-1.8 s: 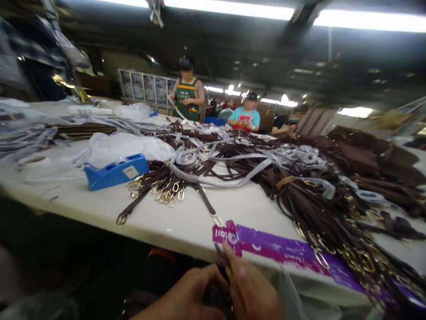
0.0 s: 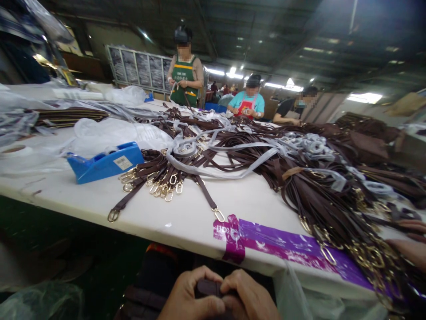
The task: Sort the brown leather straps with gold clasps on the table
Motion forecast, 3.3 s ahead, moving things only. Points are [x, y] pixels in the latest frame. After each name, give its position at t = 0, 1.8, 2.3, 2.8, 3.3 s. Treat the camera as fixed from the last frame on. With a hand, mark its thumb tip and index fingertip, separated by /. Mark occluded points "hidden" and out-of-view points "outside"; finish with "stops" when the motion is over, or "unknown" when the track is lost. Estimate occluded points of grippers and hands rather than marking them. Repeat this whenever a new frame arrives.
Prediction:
brown leather strap with gold buckle: [213, 292] [199, 291] [191, 303] [187, 311] [183, 302]
left hand: [224, 306]/[222, 292] [204, 306]/[201, 292] [193, 318]/[195, 299] outside/[198, 309] [177, 302]/[183, 291]

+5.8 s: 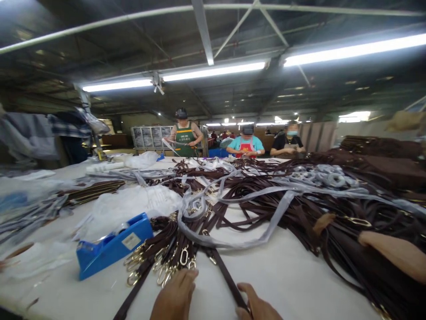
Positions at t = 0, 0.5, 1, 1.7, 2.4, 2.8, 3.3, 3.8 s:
left hand: [191, 282]/[201, 270] [209, 261]/[212, 250] [193, 266]/[199, 266] [191, 254]/[189, 235] [174, 278]/[191, 254] [175, 276]/[192, 262] [175, 276]/[183, 246] [181, 262]/[179, 239]

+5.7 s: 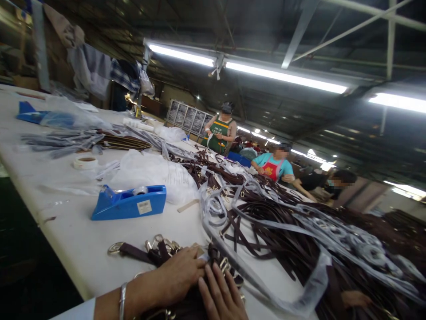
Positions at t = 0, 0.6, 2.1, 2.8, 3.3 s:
bunch of short brown straps with gold clasps: [186, 286] [192, 297] [175, 279] [175, 304] [170, 280]
small tan paper tag: hidden [197, 249] [196, 246] [160, 226] [160, 226]
left hand: [201, 281]/[205, 281] [194, 279]/[191, 274] [188, 289]/[195, 274] [189, 289]/[194, 277] [188, 292]/[190, 262]
right hand: [208, 299]/[199, 282] [194, 303]/[202, 274] [194, 241]/[197, 239] [193, 314]/[192, 256] [176, 306]/[185, 254]

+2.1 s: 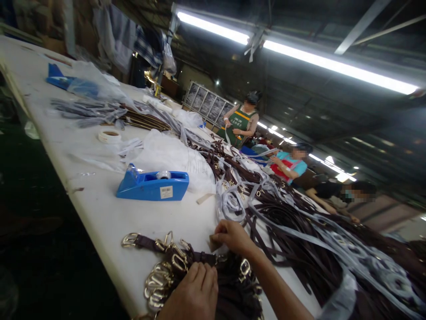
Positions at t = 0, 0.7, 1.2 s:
bunch of short brown straps with gold clasps: [203, 280] [206, 301] [193, 271]
small tan paper tag: [215, 242] [181, 215] [181, 215]
left hand: [211, 289]/[216, 273] [212, 289]/[216, 276] [207, 289]/[211, 259]
right hand: [212, 236]/[216, 234] [217, 318]/[214, 253] [194, 300]/[205, 249]

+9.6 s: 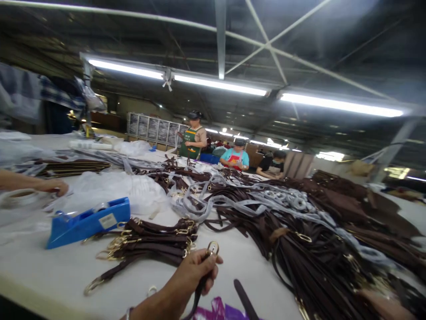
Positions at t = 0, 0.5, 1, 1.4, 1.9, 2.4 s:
short brown strap with gold buckle: [205, 271] outside outside outside outside outside

